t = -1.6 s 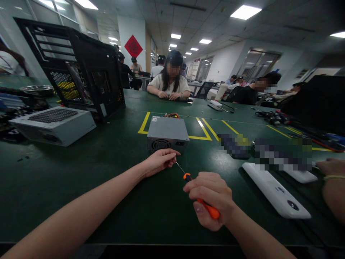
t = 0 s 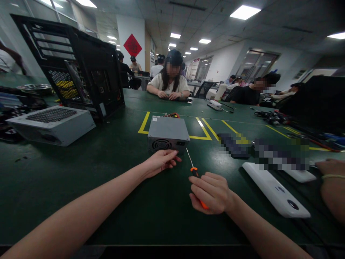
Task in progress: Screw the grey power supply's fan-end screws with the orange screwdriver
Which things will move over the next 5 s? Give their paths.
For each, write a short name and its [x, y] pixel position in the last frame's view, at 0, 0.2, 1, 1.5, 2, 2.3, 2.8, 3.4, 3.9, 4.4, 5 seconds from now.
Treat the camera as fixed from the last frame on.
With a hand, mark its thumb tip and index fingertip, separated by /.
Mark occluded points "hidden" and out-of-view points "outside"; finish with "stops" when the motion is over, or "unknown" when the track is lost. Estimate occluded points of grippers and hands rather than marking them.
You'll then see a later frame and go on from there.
orange and black screwdriver: [197, 179] [198, 175] [197, 173] [198, 172] [202, 165] [205, 161] [206, 160] [207, 159] [207, 160] [205, 163] [205, 165]
left hand: [177, 152]/[180, 153] [177, 155]/[181, 154] [180, 155]/[181, 148] [182, 158]/[183, 146] [182, 159]/[183, 146] [182, 160]/[183, 146] [182, 160]/[185, 148] [174, 158]/[185, 149] [173, 158]/[186, 148] stops
right hand: [191, 193]/[192, 191] [192, 188]/[193, 187] [192, 185]/[192, 185] [194, 179]/[194, 177] [199, 170]/[202, 166] [202, 168]/[202, 164] [204, 166]/[204, 163] [205, 167]/[206, 163] [204, 167]/[205, 163] [202, 170]/[203, 166] [201, 171]/[205, 166]

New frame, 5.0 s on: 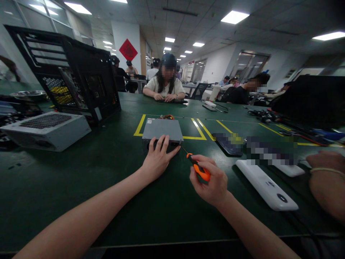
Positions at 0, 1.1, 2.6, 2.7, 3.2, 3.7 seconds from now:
orange and black screwdriver: [195, 163] [193, 169] [197, 164] [196, 163] [196, 162] [211, 165]
right hand: [192, 170]/[194, 164] [191, 173]/[192, 170] [192, 169]/[197, 165] [194, 168]/[196, 162] [196, 170]/[194, 163] [209, 160]/[216, 152]

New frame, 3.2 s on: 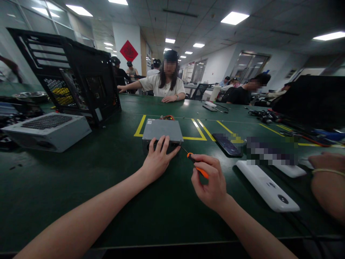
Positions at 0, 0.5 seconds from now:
orange and black screwdriver: [196, 163] [211, 166]
right hand: [195, 171]/[193, 164] [208, 161]/[216, 153]

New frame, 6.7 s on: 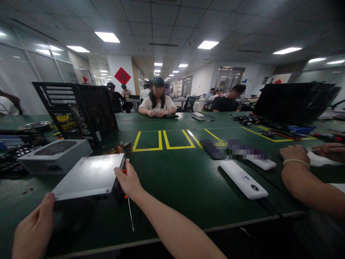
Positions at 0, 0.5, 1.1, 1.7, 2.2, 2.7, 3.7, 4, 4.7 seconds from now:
orange and black screwdriver: [127, 194] [164, 206] [192, 169] [180, 159] [184, 151] [171, 157] [169, 158] [170, 158] [167, 159]
grey power supply with small end fan and coloured wires: [92, 182] [126, 190] [164, 156] [158, 147] stops
right hand: [116, 169]/[119, 162] [151, 172]/[148, 167] [178, 150]/[178, 149] [173, 142]/[172, 145] [184, 143]/[186, 139] [170, 152]/[171, 145] [169, 155]/[170, 147] [171, 156]/[172, 147] [168, 156]/[168, 148]

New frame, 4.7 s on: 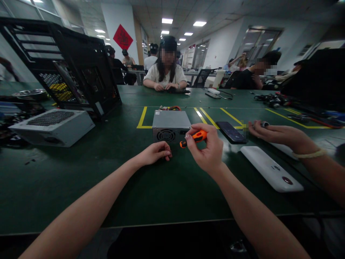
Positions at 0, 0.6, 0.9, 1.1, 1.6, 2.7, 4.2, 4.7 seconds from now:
orange and black screwdriver: [189, 141] [192, 142] [192, 142] [192, 142] [187, 143] [189, 173] [204, 154] [217, 137]
left hand: [172, 153]/[170, 153] [172, 156]/[170, 154] [172, 155]/[170, 154] [172, 155]/[170, 154] [171, 155]/[170, 154] [165, 151]/[171, 151] [170, 152]/[173, 145] [181, 146]/[179, 145]
right hand: [189, 137]/[192, 127] [191, 137]/[194, 128] [192, 138]/[195, 128] [191, 137]/[195, 128] [186, 145]/[189, 129] [188, 176]/[185, 168] [204, 156]/[205, 150] [218, 139]/[228, 131]

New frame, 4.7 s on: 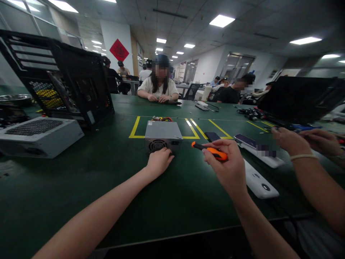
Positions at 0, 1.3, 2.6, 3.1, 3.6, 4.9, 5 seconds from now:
orange and black screwdriver: [204, 149] [207, 161] [203, 159] [193, 161] stops
left hand: [173, 156]/[171, 155] [174, 165]/[175, 159] [168, 159]/[169, 151] [168, 157]/[169, 153] stops
right hand: [204, 151]/[213, 143] [200, 159]/[220, 148] [198, 163]/[209, 153] [190, 165]/[191, 163] [189, 167]/[189, 165] [188, 168]/[188, 162] [188, 167]/[189, 160]

